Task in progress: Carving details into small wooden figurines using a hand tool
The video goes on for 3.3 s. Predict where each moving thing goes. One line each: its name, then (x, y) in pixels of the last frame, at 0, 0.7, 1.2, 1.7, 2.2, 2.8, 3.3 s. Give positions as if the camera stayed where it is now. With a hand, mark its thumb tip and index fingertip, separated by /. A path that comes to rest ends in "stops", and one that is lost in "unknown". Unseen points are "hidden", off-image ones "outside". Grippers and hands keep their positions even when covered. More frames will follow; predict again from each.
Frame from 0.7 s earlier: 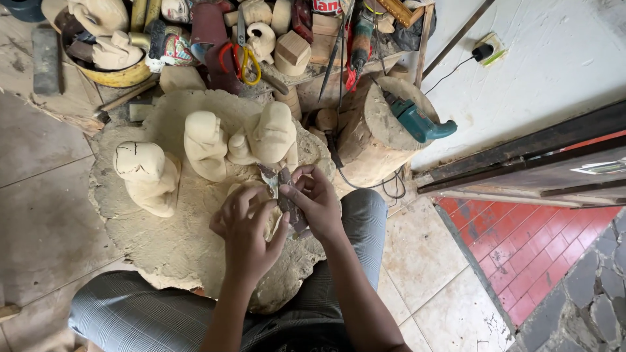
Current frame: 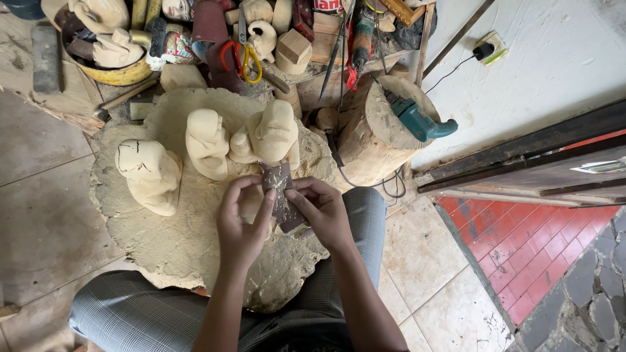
dark brown piece of sandpaper: (282, 196) (285, 189) (268, 190) (255, 175) (260, 181) stops
left hand: (275, 196)/(268, 185) (279, 195)/(272, 174) (243, 182)/(252, 170) (234, 189)/(249, 181) (231, 190)/(247, 182) (231, 191)/(247, 184) (231, 191)/(243, 185)
right hand: (285, 193)/(283, 188) (288, 181)/(282, 175) (258, 196)/(256, 166) (260, 188)/(253, 163) (267, 199)/(258, 175) (266, 200)/(257, 178) (264, 193)/(254, 171)

